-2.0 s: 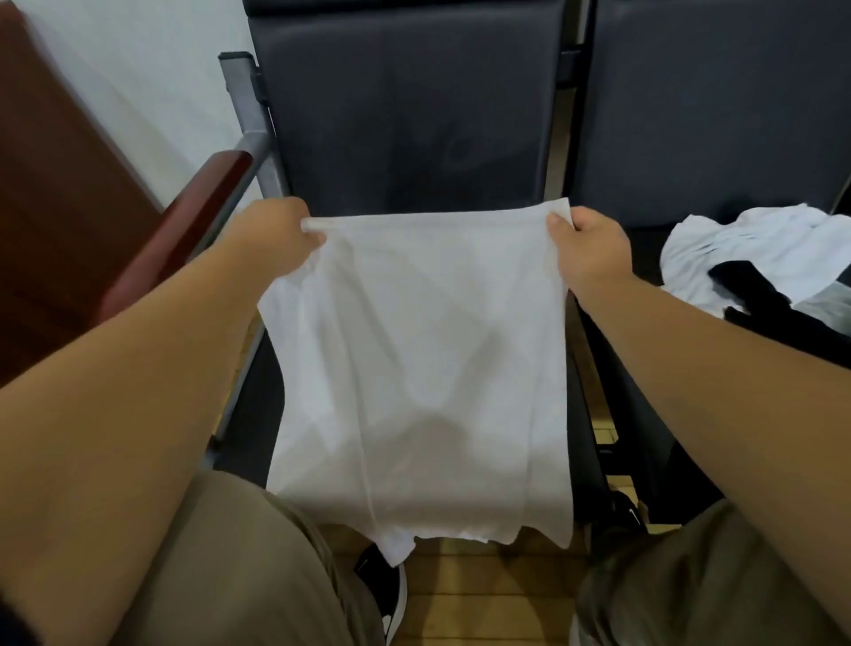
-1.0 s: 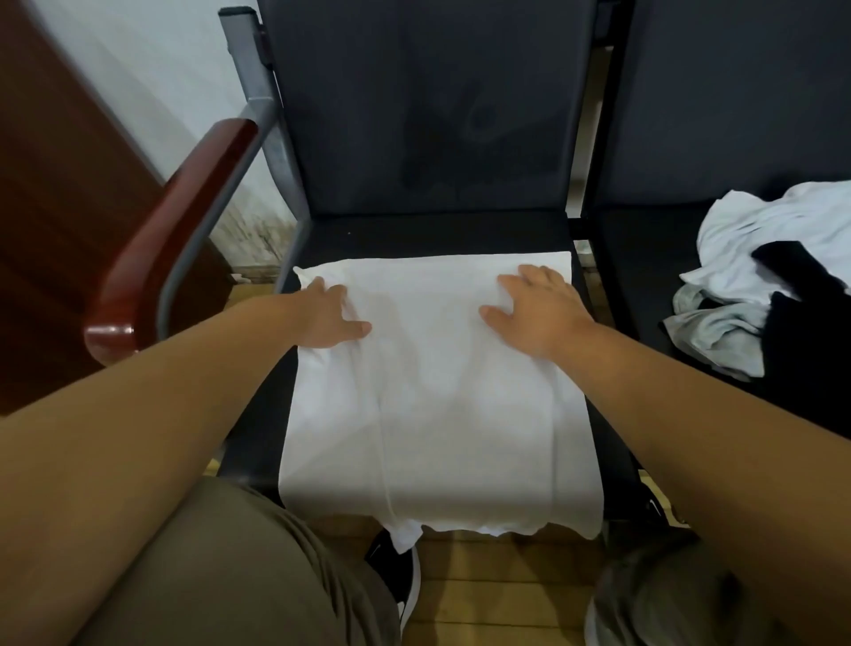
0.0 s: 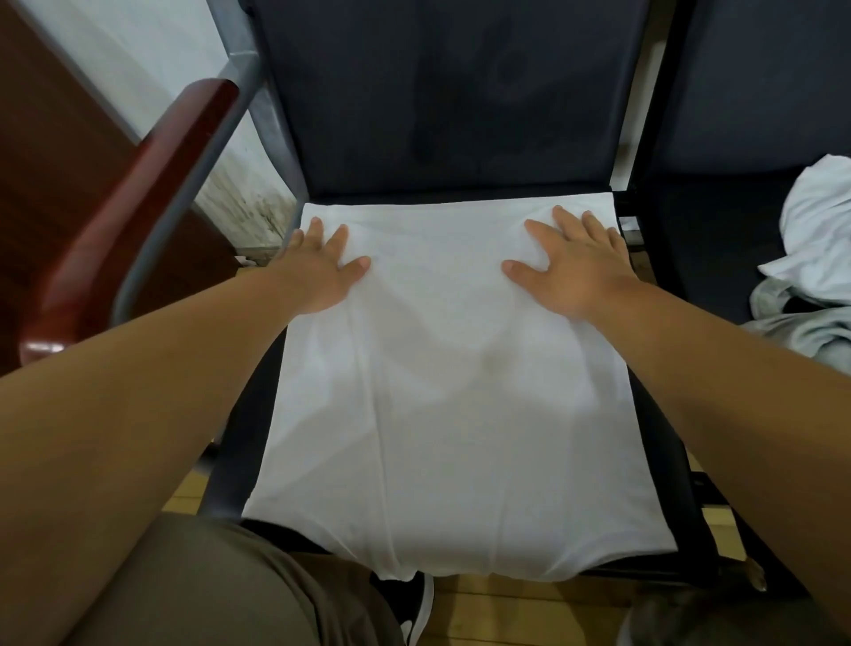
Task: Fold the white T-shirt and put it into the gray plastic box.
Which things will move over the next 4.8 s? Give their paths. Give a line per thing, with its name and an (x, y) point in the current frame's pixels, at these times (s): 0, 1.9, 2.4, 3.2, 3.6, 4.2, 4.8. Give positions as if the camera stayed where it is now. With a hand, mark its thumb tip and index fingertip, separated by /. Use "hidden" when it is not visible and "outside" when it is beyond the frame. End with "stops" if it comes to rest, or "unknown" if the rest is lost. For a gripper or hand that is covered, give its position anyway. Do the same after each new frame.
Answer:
white sleeveless T-shirt: (459, 380) (452, 425) (458, 426) (456, 440) (456, 405) (462, 413) (460, 446)
left hand: (364, 261)/(341, 225) (285, 473)/(251, 456) unknown
right hand: (509, 261)/(535, 219) (633, 522)/(679, 500) (702, 515)/(706, 524) (581, 637)/(594, 641) (544, 639)/(554, 551) (528, 613)/(531, 606) outside

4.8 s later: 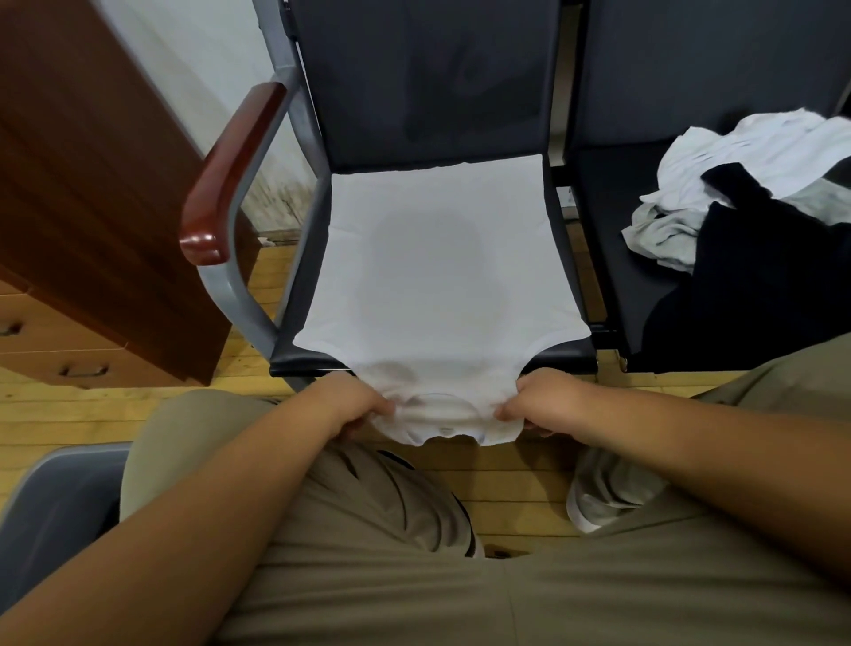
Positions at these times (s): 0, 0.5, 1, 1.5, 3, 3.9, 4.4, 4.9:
white sleeveless T-shirt: (440, 286) (439, 252) (438, 250) (441, 229) (451, 239) (437, 230) stops
left hand: (393, 409)/(374, 413) (384, 265)/(353, 269) (398, 296)/(396, 291) (386, 197)/(374, 195) (404, 206)/(408, 215) (350, 274)/(336, 260) (345, 263)/(343, 251) (334, 280)/(311, 266)
right hand: (494, 414)/(509, 416) (490, 262)/(507, 282) (490, 290)/(506, 286) (481, 177)/(477, 176) (494, 208)/(489, 223) (532, 262)/(545, 254) (533, 243)/(539, 242) (487, 251)/(499, 242)

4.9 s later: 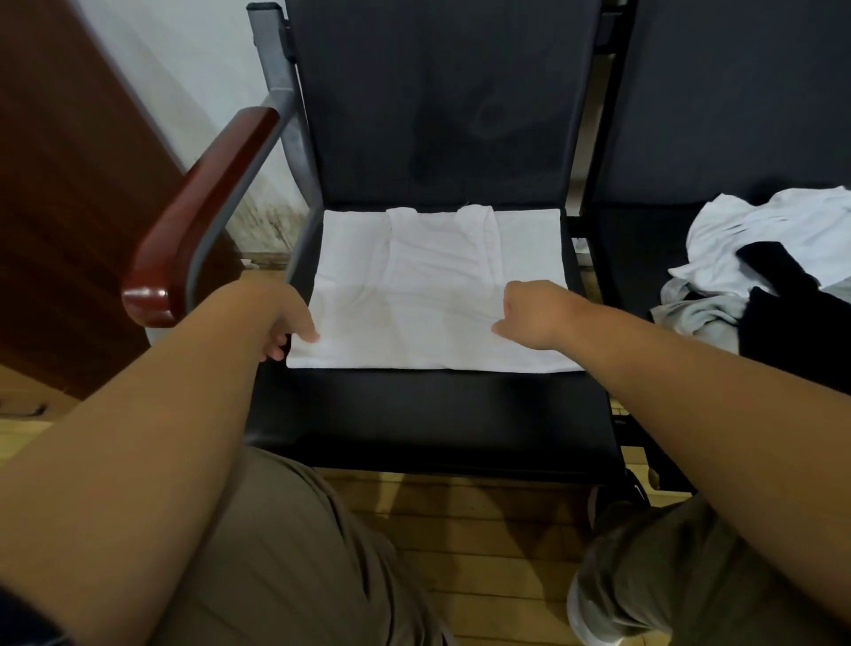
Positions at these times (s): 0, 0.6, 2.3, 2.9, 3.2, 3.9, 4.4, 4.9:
white sleeveless T-shirt: (436, 290) (410, 287) (463, 300) (485, 268) (485, 268) (479, 262) (443, 282) (429, 287)
left hand: (316, 344)/(290, 321) (306, 347)/(297, 339) (433, 311)/(427, 303) (501, 328)/(493, 326) (567, 349)/(594, 338) (566, 331)/(578, 324) (475, 307)/(486, 292) (385, 364)/(392, 352)
right hand: (498, 323)/(512, 313) (422, 291)/(434, 307) (427, 202)/(424, 209) (546, 207)/(546, 219) (565, 223)/(554, 205) (558, 193)/(545, 193) (482, 174)/(469, 170) (434, 209)/(418, 192)

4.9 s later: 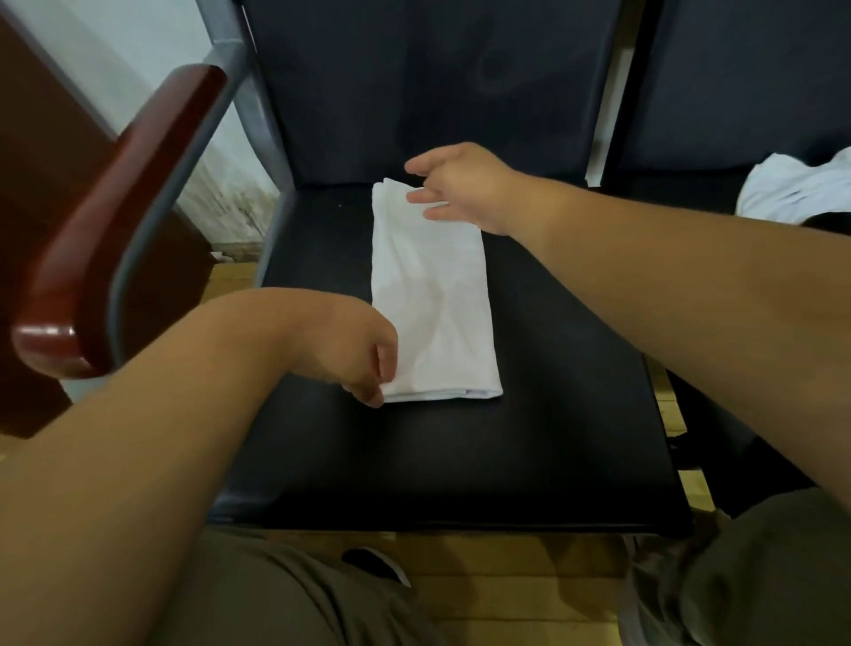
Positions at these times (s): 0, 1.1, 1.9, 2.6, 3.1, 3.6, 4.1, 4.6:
white sleeveless T-shirt: (435, 296) (444, 273) (455, 277) (454, 340) (446, 340) (451, 344) (346, 395) outside
left hand: (384, 403)/(392, 383) (438, 342)/(432, 339) (408, 320)/(411, 327) (406, 276)/(406, 274) (404, 291)/(393, 279) (407, 302)/(399, 270) (304, 356)/(304, 304) outside
right hand: (433, 191)/(412, 170) (484, 379)/(467, 301) (500, 314)/(520, 318) (483, 266)/(481, 265) (470, 277)/(465, 272) (478, 276)/(470, 242) (425, 280)/(410, 276) outside

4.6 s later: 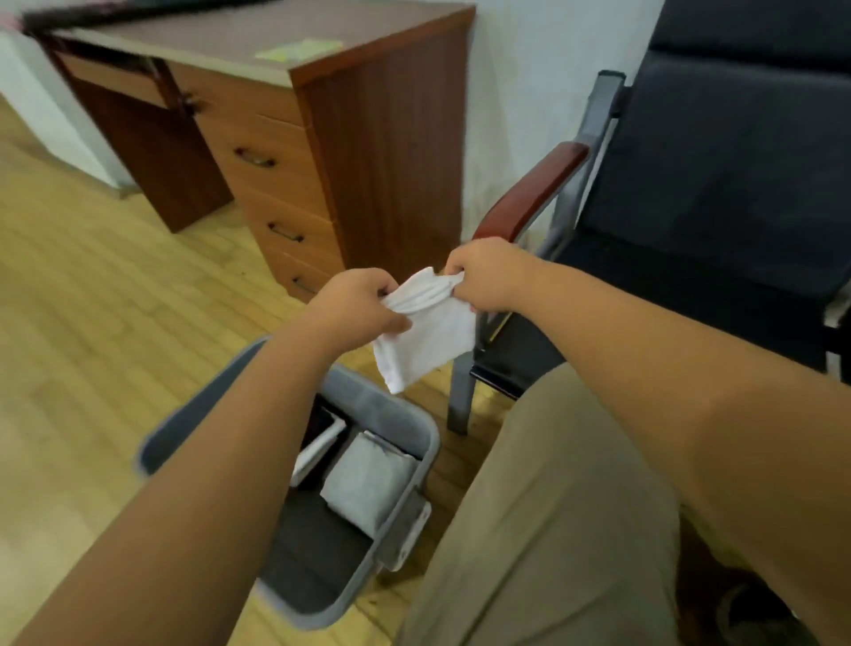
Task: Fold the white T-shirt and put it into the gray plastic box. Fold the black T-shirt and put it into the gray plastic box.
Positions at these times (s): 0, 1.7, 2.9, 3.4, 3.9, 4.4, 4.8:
white sleeveless T-shirt: (425, 333) (379, 478) hidden hidden hidden hidden hidden
black T-shirt: outside outside outside outside outside outside (782, 366)
left hand: (408, 324)/(400, 309) (429, 338)/(430, 345) outside outside outside outside (727, 186)/(732, 178)
right hand: (467, 284)/(456, 291) (470, 343)/(465, 346) outside outside outside outside (797, 268)/(838, 277)

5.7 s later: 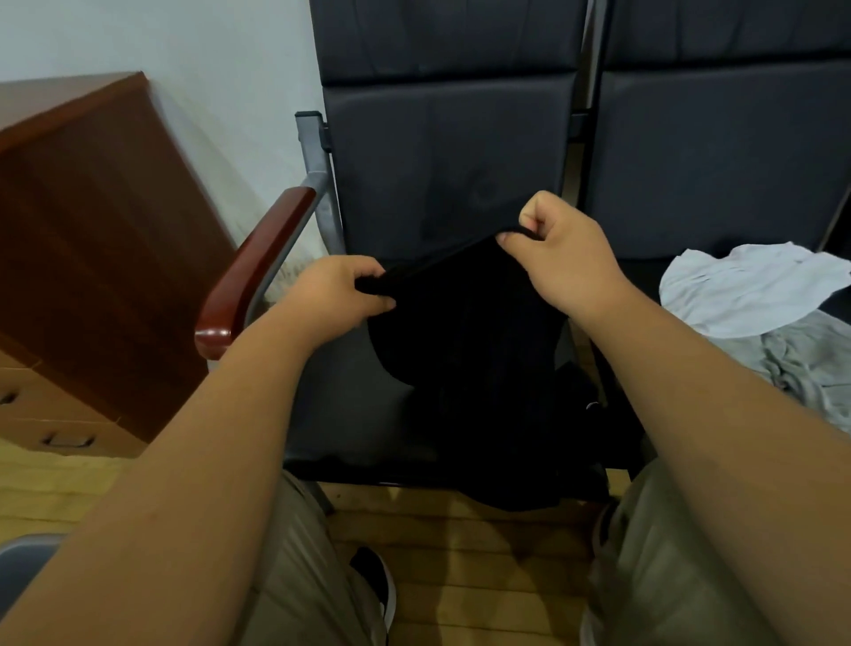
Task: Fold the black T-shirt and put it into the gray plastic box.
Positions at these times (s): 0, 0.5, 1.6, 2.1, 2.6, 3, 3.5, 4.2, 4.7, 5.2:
black T-shirt: (485, 373) (503, 348) (507, 380) (508, 383) (534, 362) (526, 364) (519, 373) (511, 431) (489, 502) (469, 424)
left hand: (393, 301)/(390, 296) (396, 221)/(403, 218) (509, 256)/(499, 261) (512, 246)/(501, 258) (463, 333)/(456, 327) (484, 260)/(485, 279) (501, 322)/(499, 299) (470, 409)/(467, 421) (413, 405)/(423, 417) (330, 306)/(340, 316)
right hand: (504, 234)/(538, 239) (575, 245)/(585, 255) (506, 287)/(502, 273) (515, 268)/(511, 275) (667, 210)/(659, 206) (584, 228)/(576, 237) (541, 258)/(544, 253) (553, 376)/(560, 371) (533, 380)/(528, 393) (646, 270)/(629, 265)

